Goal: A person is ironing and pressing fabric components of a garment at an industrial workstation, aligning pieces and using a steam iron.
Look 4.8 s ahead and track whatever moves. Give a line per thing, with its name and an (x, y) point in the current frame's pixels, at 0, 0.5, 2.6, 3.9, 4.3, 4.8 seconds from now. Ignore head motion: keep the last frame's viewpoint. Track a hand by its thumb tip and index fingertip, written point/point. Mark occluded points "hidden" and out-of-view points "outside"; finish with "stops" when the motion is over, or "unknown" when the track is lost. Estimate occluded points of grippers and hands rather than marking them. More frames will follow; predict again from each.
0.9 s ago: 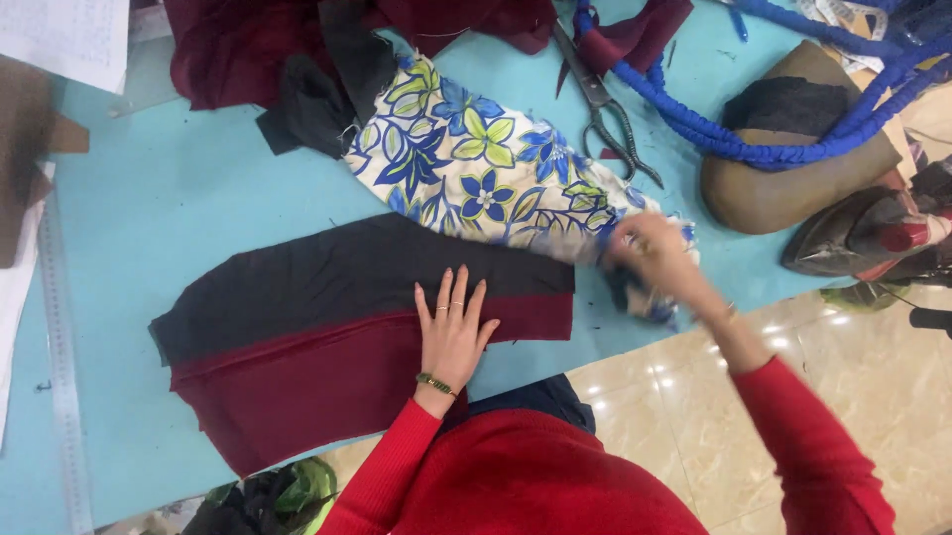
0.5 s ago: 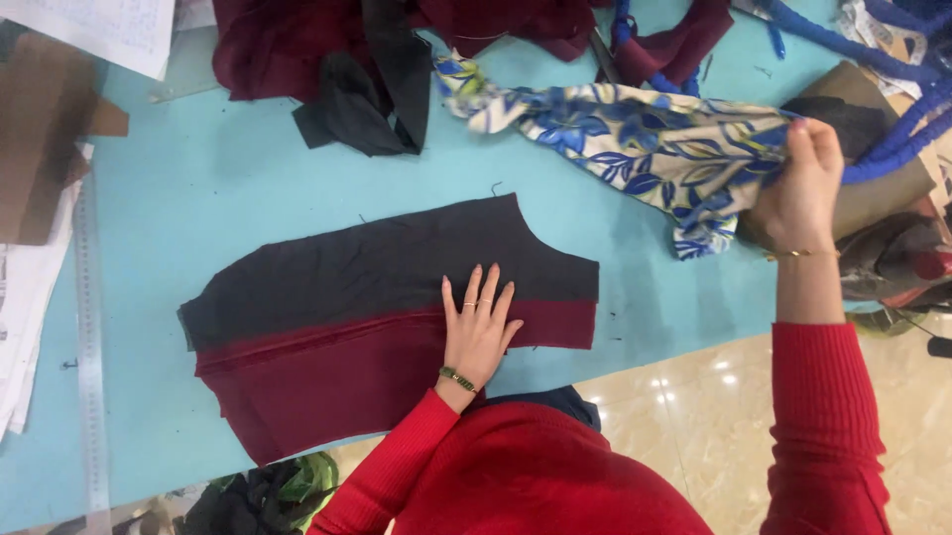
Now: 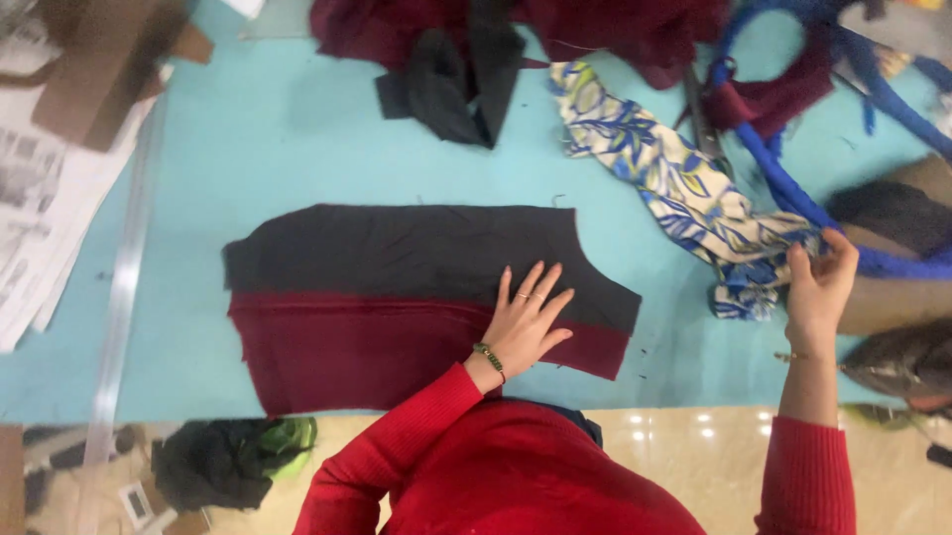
floral pressing cloth: (687, 193) (682, 188) (578, 227) (537, 268) stops
steam iron with blue hose: (903, 366) (903, 366) (903, 366) (903, 366) (733, 326) (525, 244)
left hand: (568, 329)/(567, 289) (490, 287)/(462, 246) (435, 137)/(432, 145) (466, 313)/(457, 276) (464, 311)/(451, 272) (461, 311)/(447, 273)
right hand: (802, 246)/(826, 234) (781, 251)/(818, 245) (709, 377)/(707, 361) outside (742, 324)/(761, 295) (518, 246)/(523, 218)

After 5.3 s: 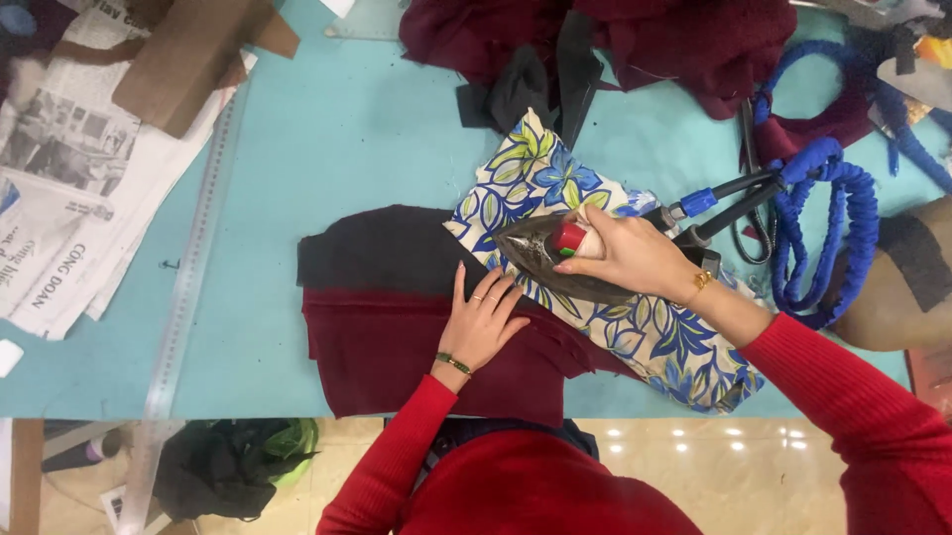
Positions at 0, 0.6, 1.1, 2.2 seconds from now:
left hand: (532, 318)/(522, 285) (533, 324)/(527, 296) (531, 333)/(532, 311) (588, 346)/(565, 316)

